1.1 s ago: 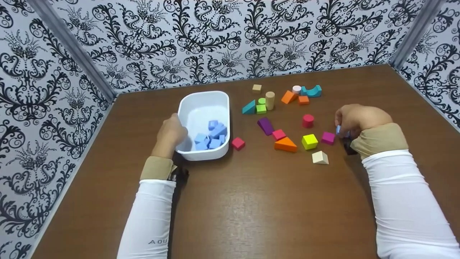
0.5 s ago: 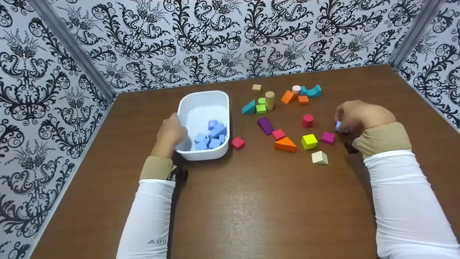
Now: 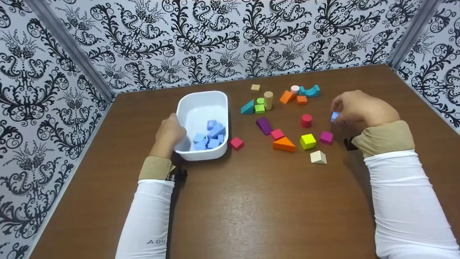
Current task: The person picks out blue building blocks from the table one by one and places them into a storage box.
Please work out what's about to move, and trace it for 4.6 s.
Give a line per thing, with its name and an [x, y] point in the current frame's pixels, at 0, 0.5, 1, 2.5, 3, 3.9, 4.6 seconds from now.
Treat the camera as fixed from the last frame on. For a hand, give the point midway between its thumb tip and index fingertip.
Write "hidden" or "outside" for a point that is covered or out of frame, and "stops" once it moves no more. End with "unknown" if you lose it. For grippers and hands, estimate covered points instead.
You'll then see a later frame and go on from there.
small light blue block: [335, 116] [312, 113] [272, 120] [211, 128] [207, 135] stops
right hand: [335, 119] [310, 121] [274, 124] [209, 131] [204, 139] stops

